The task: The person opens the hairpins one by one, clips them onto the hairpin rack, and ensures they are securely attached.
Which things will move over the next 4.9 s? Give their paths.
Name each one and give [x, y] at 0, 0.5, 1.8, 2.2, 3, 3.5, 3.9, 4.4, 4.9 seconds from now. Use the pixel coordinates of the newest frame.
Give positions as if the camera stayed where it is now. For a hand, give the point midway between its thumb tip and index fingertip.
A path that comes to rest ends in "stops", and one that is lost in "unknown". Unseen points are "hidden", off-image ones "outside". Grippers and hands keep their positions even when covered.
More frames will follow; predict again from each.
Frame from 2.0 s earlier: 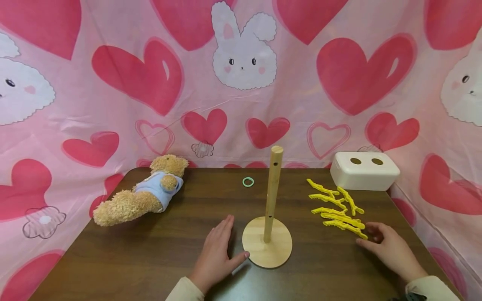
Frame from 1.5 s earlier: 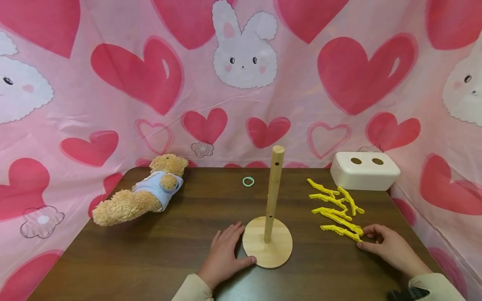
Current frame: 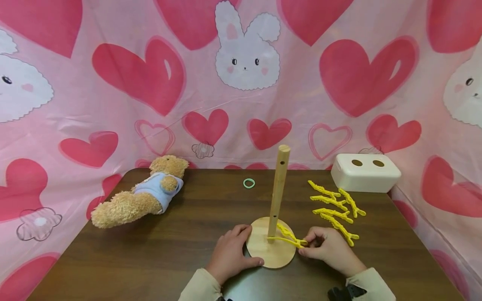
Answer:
yellow hair clip: [288, 237] [277, 238] stops
yellow hair clip: [340, 227] [340, 227] [340, 227] [340, 227] [340, 227] [342, 226] [337, 224] [328, 220] [315, 223]
right hand: [304, 251] [293, 249] [299, 239] [318, 232] [352, 238] [354, 241] [352, 227] [341, 226] [329, 229]

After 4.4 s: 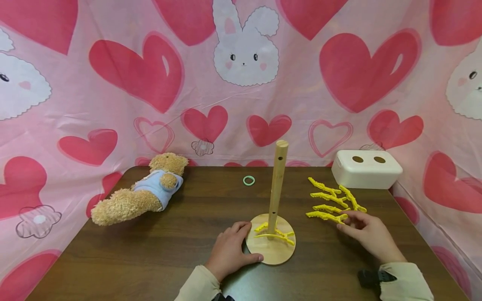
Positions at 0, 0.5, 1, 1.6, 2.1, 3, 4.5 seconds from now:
yellow hair clip: [327, 217] [314, 219] [297, 225] [279, 226] stops
right hand: [341, 223] [329, 226] [310, 232] [294, 232] [289, 234] [310, 221] [348, 217]

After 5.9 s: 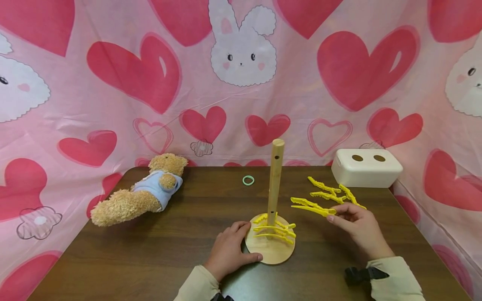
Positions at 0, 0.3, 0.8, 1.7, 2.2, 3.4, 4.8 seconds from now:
yellow hair clip: [313, 207] [307, 210] [289, 216] [276, 219] stops
right hand: [331, 214] [324, 218] [306, 223] [292, 225] [297, 222] [350, 199] [362, 199]

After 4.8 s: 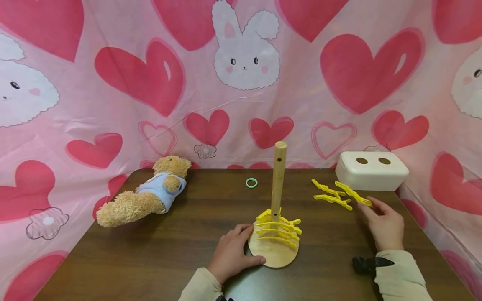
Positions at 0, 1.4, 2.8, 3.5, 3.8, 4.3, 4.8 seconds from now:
yellow hair clip: [353, 194] [307, 205] [279, 214] stops
right hand: [366, 202] [325, 211] [299, 217] [331, 198] [349, 197] [353, 201] [351, 205]

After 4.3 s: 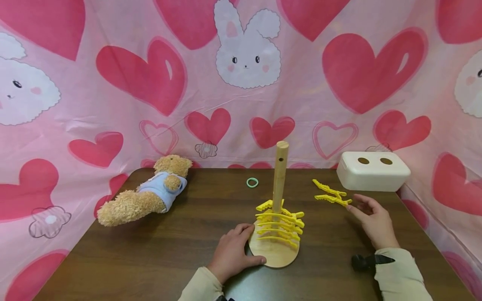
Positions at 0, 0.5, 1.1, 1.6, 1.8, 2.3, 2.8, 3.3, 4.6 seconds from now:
yellow hair clip: [334, 199] [334, 199] [333, 200] [335, 194] [331, 190] [316, 191] [306, 202] [286, 204] [282, 206]
right hand: [354, 201] [352, 205] [350, 209] [351, 199] [349, 197] [338, 199] [325, 209] [303, 211] [300, 210]

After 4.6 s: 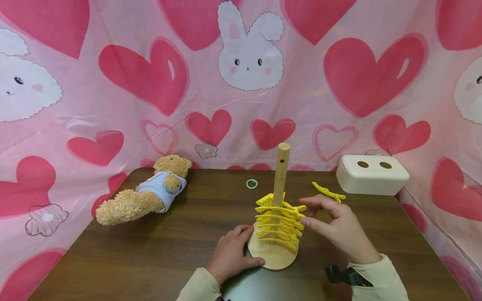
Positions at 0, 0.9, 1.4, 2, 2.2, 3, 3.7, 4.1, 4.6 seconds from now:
yellow hair clip: [328, 192] [328, 192] [328, 192] [328, 193] [328, 192] [335, 193] [324, 198] [316, 196] [312, 196]
right hand: [300, 212] [333, 195] [338, 190] [347, 197] [346, 200] [346, 196] [335, 204] [330, 206] [332, 202]

